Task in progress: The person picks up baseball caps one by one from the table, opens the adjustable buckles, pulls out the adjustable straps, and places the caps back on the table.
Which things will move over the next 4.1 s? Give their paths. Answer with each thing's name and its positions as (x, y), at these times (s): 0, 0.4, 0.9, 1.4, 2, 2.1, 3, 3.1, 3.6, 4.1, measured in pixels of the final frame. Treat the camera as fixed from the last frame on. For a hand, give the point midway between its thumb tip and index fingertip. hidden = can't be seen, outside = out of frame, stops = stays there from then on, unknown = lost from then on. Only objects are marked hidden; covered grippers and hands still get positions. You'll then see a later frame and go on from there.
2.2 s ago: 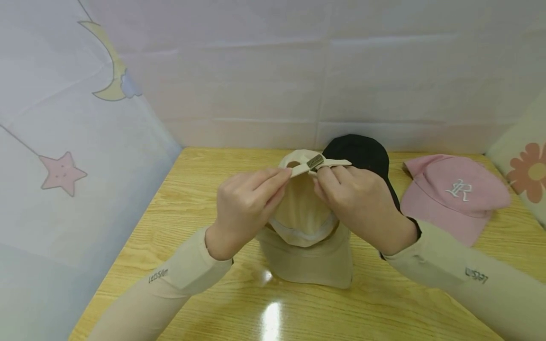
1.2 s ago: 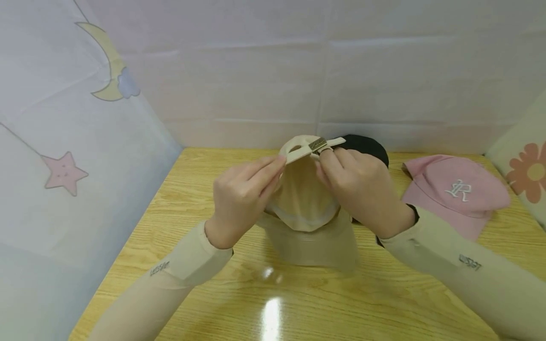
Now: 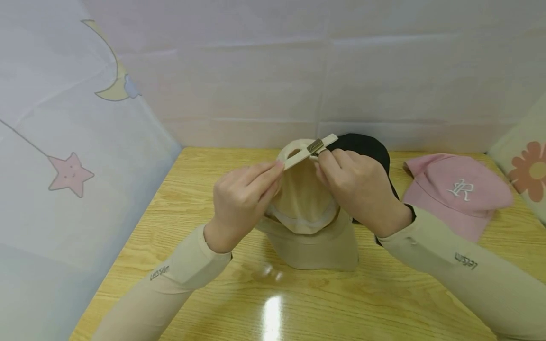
left hand: (287, 167) (285, 168) (292, 165) (287, 168) (287, 168) (286, 168) (281, 170) (281, 170) (278, 171) (277, 179)

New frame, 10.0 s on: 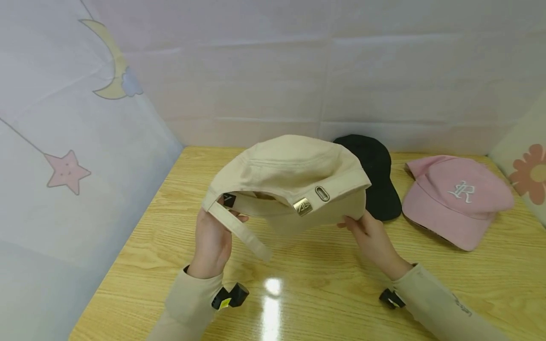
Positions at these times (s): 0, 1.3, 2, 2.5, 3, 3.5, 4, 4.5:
beige baseball cap: (290, 183) (307, 182) (312, 178) (304, 180) (296, 200) (286, 216) (279, 209) (276, 205)
left hand: (230, 191) (243, 207) (238, 207) (238, 209) (235, 209) (232, 209) unknown
right hand: (350, 214) (388, 197) (391, 189) (372, 191) (331, 226) (303, 262) (295, 257) (294, 250)

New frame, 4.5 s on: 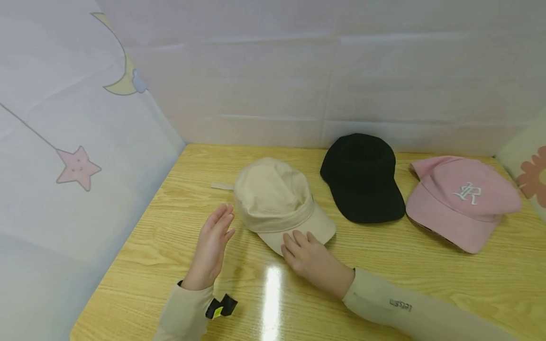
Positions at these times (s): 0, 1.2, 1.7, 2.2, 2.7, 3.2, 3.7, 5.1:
beige baseball cap: (279, 204) (277, 192) stops
right hand: (296, 249) (290, 236) (288, 244) (305, 237) (333, 222) (366, 215) (376, 211) (391, 203)

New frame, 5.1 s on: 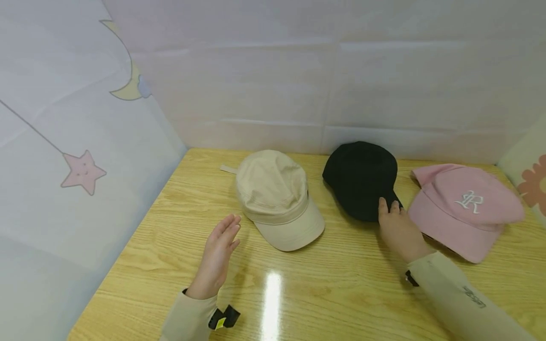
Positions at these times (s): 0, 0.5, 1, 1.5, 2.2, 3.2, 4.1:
black baseball cap: (363, 181) (369, 174) (373, 179) (373, 182) (366, 187) (351, 198) (337, 212)
left hand: (240, 220) (240, 220) (243, 220) (245, 220) (251, 220) (264, 214) (276, 198)
right hand: (392, 210) (409, 209) (418, 208) (425, 213) (423, 218) (412, 235) (402, 247)

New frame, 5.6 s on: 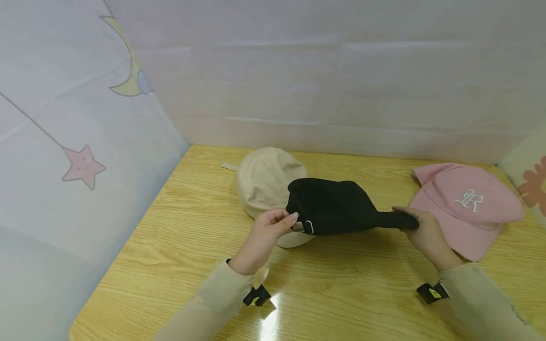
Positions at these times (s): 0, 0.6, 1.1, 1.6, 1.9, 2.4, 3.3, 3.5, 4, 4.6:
black baseball cap: (338, 208) (338, 204) (339, 206) (340, 205) (340, 205) (353, 197) (353, 192) (352, 193) (352, 192) (357, 193)
left hand: (302, 222) (306, 223) (310, 231) (310, 234) (311, 236) (313, 231) (324, 233) (324, 233) (323, 231) (321, 240)
right hand: (403, 218) (379, 225) (367, 210) (370, 202) (371, 197) (373, 198) (364, 197) (366, 196) (366, 197) (380, 189)

